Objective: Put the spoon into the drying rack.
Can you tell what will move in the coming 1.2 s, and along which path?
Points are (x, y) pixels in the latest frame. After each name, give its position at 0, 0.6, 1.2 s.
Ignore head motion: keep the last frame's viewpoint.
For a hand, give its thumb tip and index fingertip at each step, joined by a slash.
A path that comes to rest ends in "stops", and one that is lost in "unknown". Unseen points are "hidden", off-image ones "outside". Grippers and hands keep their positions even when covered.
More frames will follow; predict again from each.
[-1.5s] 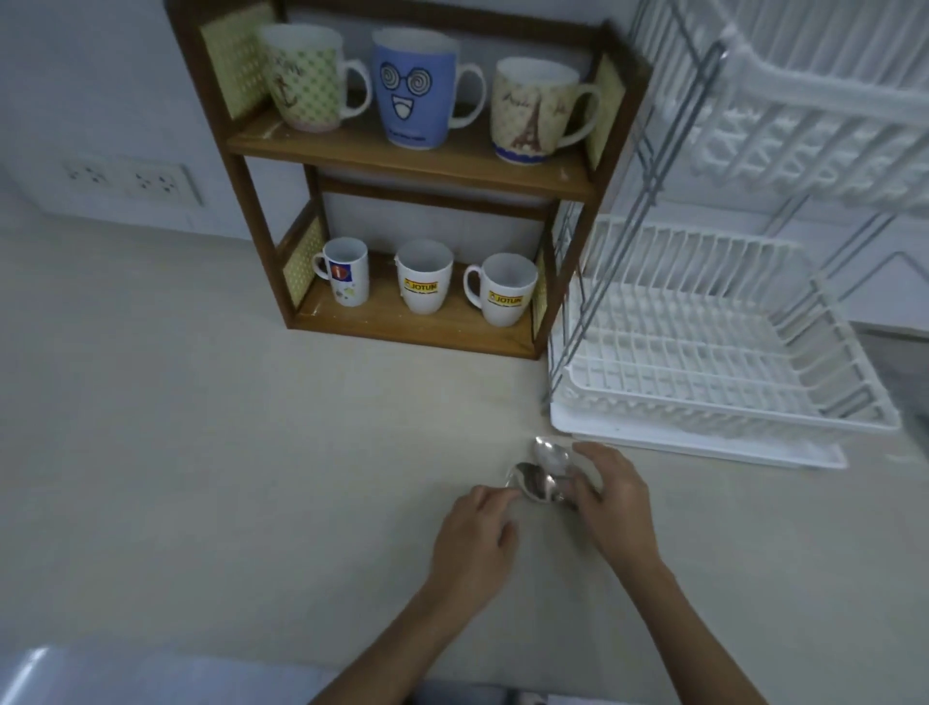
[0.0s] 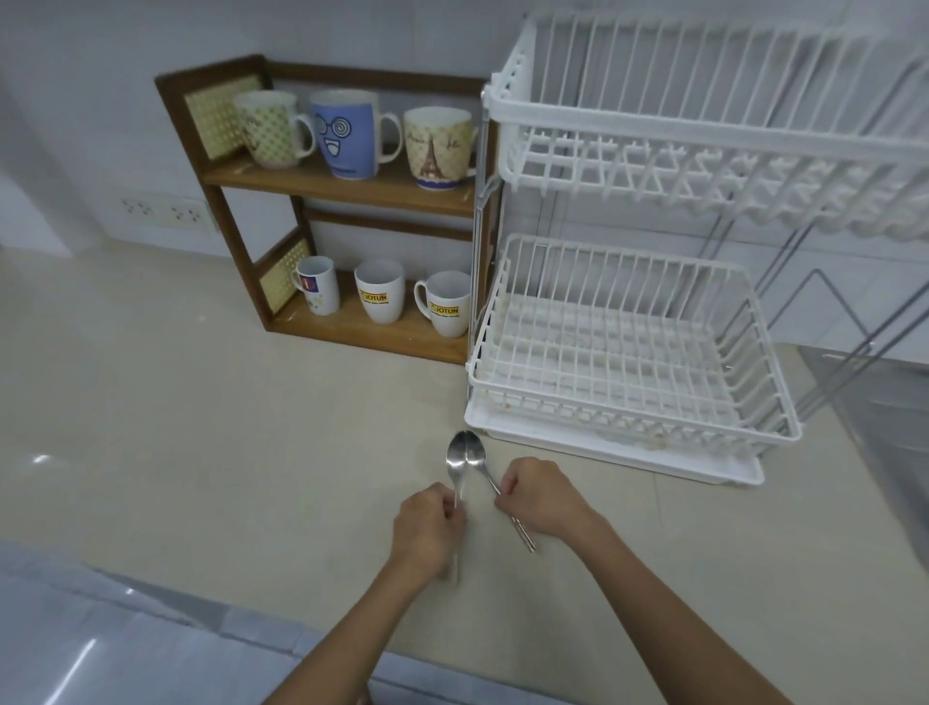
metal spoon: (457, 497) (552, 321) (560, 354)
metal spoon: (496, 488) (593, 326) (591, 354)
left hand: (457, 501)/(455, 507) (561, 331)/(563, 334) (562, 364)/(558, 366)
right hand: (501, 498)/(502, 497) (591, 338)/(598, 342) (592, 361)/(598, 361)

